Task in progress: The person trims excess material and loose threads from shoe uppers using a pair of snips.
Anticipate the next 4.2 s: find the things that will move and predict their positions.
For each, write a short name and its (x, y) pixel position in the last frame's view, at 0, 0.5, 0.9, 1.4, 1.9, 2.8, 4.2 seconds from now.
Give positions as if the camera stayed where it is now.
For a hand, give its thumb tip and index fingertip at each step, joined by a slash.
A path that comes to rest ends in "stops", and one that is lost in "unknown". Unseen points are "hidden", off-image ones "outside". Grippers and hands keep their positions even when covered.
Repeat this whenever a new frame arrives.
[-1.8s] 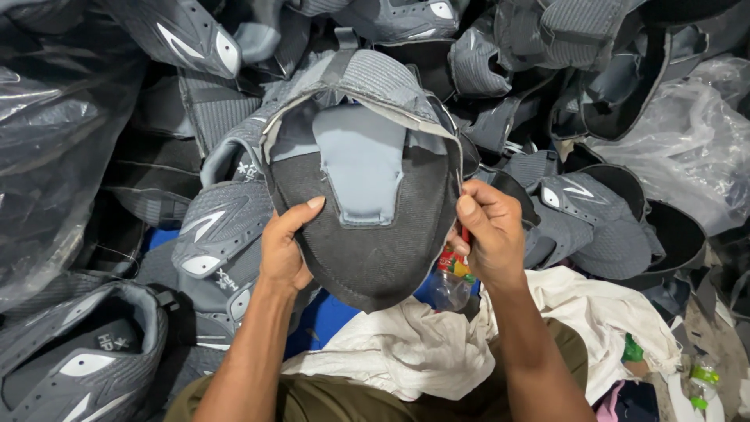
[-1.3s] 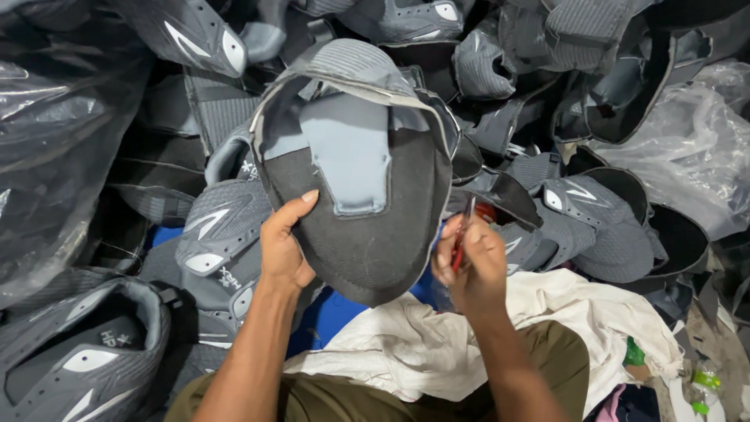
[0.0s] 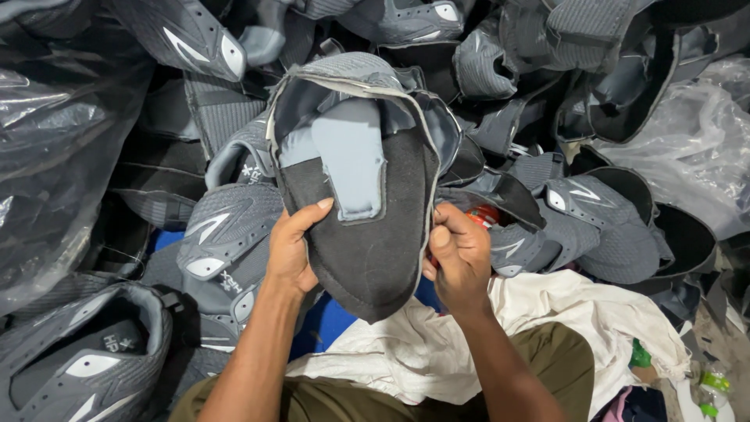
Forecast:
red-handled thread snips: hidden (444, 251) (500, 218) (511, 211) (502, 212) (449, 246) (559, 240)
grey knit shoe upper: (355, 188) (356, 185) (362, 185) (365, 188) (361, 181) (351, 151) (410, 240)
left hand: (325, 206)/(330, 182) (325, 203)/(330, 179) (328, 204)/(331, 179) (330, 206)/(334, 180) (326, 202)/(330, 179) (338, 210)/(332, 172) (352, 221)/(364, 208)
right hand: (444, 229)/(419, 230) (459, 231)/(432, 237) (464, 226)/(461, 197) (472, 214)/(469, 211) (465, 218)/(485, 183) (418, 261)/(421, 231) (510, 237)/(516, 219)

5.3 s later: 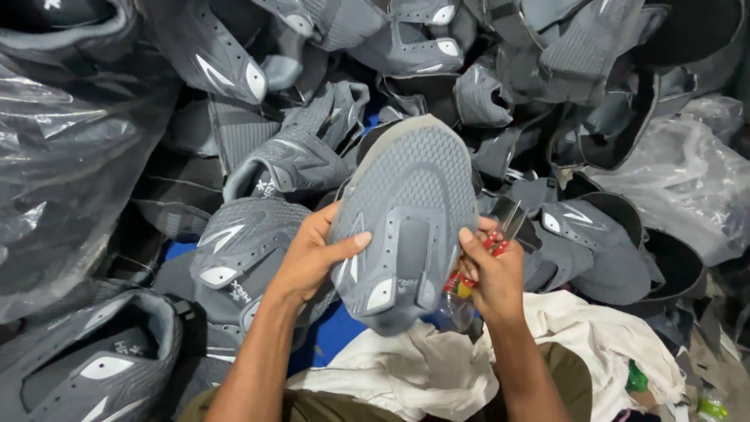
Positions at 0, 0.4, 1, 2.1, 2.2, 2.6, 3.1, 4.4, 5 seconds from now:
red-handled thread snips: (502, 232) (435, 261) (413, 246) (414, 275) (413, 277) (406, 278) (423, 265) (427, 238) (469, 225)
grey knit shoe upper: (404, 223) (395, 216) (398, 217) (408, 220) (410, 220) (413, 223) (406, 223) (400, 222) (388, 200)
left hand: (367, 239)/(373, 210) (366, 236)/(371, 210) (371, 240)/(379, 217) (369, 249)/(379, 232) (370, 250)/(379, 231) (372, 245)/(379, 229) (371, 242)/(378, 229) (363, 239)/(370, 217) (340, 219)/(342, 192)
right hand: (465, 234)/(465, 221) (406, 279)/(419, 248) (404, 258)/(421, 249) (422, 259)/(410, 292) (423, 262)/(408, 296) (419, 268)/(401, 301) (417, 276)/(414, 278) (417, 251)/(435, 242) (435, 242)/(448, 244)

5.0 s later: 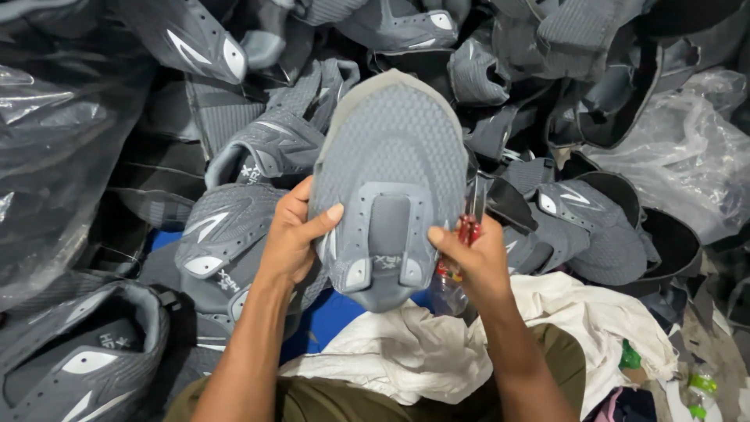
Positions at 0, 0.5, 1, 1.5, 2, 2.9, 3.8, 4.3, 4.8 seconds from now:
red-handled thread snips: (472, 215) (475, 214) (496, 210) (480, 218) (518, 232) hidden hidden (478, 250) (475, 265)
grey knit shoe upper: (389, 190) (373, 183) (397, 183) (391, 189) (424, 176) (378, 174) (354, 183) (399, 310) hidden
left hand: (339, 209)/(341, 181) (325, 199)/(326, 166) (331, 211)/(336, 164) (315, 196)/(342, 175) (359, 240)/(366, 200) (341, 202)/(335, 166) (332, 217)/(329, 195) (343, 311)/(340, 282) unknown
right hand: (437, 232)/(451, 234) (447, 224)/(439, 209) (486, 208)/(479, 213) (469, 221)/(468, 221) (485, 249)/(501, 258) (405, 275)/(390, 246) (442, 270)/(436, 262) (469, 246)/(461, 241) (465, 256)/(459, 251)

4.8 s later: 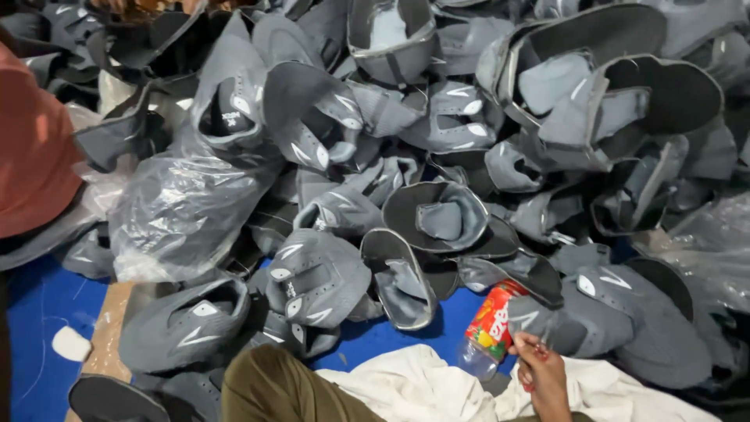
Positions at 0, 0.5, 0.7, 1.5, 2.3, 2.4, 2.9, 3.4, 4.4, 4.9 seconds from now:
red-handled thread snips: (533, 355) (497, 351) (495, 347) (491, 351) (489, 354) (489, 353) (484, 350) (483, 348) (495, 353) (417, 308)
grey knit shoe upper: (398, 279) (398, 279) (399, 277) (415, 338) (369, 267) stops
grey knit shoe upper: (319, 277) (319, 277) (319, 277) (319, 277) (379, 159) (388, 143) (348, 298) (391, 313) (400, 323) (398, 310)
right hand: (521, 343)/(518, 337) (484, 358)/(498, 347) (482, 357)/(495, 343) (476, 358)/(483, 355) (479, 362)/(482, 357) (478, 360)/(481, 354) (473, 359)/(479, 356) (472, 358)/(481, 356) (492, 365)/(494, 359) (409, 318)/(426, 311)

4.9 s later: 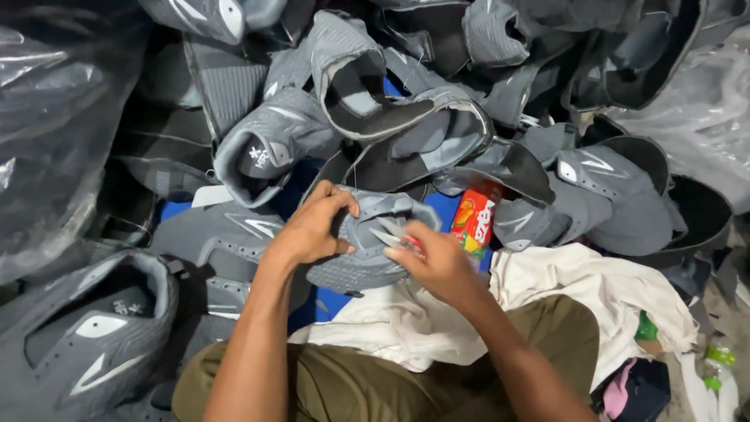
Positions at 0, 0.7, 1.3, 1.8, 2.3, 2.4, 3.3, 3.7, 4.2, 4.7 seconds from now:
red-handled thread snips: (401, 239) (375, 235) (377, 233) (425, 247) (423, 245) (424, 246) (386, 265) (411, 266) (421, 284) (466, 272)
grey knit shoe upper: (369, 240) (362, 244) (363, 242) (369, 243) (368, 243) (369, 243) (376, 245) (374, 247) (379, 259) (374, 253)
left hand: (352, 254)/(356, 214) (352, 255)/(360, 217) (350, 250)/(364, 223) (373, 274)/(368, 243) (383, 254)/(376, 251) (381, 249)/(373, 247) (386, 240)/(369, 243) (339, 179)/(337, 200) (339, 186)/(323, 190) (365, 226)/(371, 218)
right hand: (394, 254)/(410, 240) (371, 243)/(386, 237) (371, 240)/(382, 231) (413, 251)/(421, 253) (419, 250)/(425, 262) (422, 252)/(427, 264) (381, 274)/(398, 275) (391, 277)/(413, 269) (401, 296)/(414, 273) (446, 280)/(451, 256)

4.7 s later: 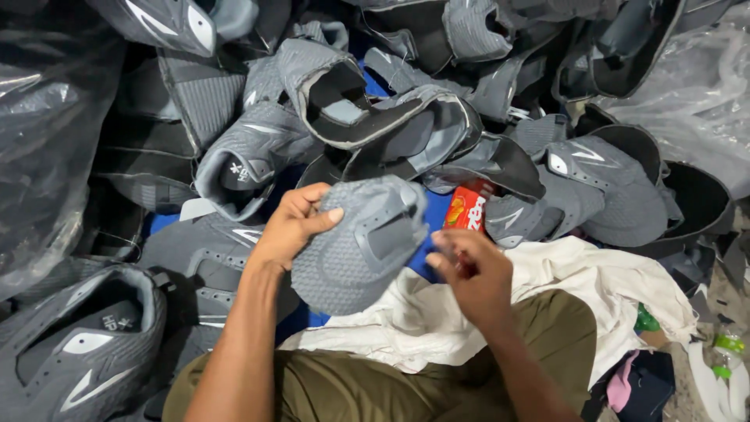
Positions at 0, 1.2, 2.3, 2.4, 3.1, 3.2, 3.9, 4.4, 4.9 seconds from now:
red-handled thread snips: (451, 254) (415, 259) (415, 262) (416, 263) (454, 218) (445, 211) (474, 232) (494, 246) (398, 236)
grey knit shoe upper: (357, 244) (379, 211) (388, 209) (389, 209) (387, 213) (388, 213) (421, 232) (383, 233) (376, 233)
left hand: (345, 217)/(351, 208) (343, 209)/(359, 188) (359, 219)/(373, 206) (360, 220)/(375, 208) (365, 224)/(380, 211) (368, 230)/(382, 214) (373, 229)/(382, 220) (341, 219)/(338, 195) (329, 237)/(336, 228)
right hand: (432, 264)/(435, 240) (428, 266)/(413, 274) (431, 253)/(403, 273) (433, 254)/(405, 273) (451, 225)/(437, 222) (431, 223)/(432, 213) (458, 236)/(440, 222) (467, 250)/(463, 250) (381, 251)/(376, 243)

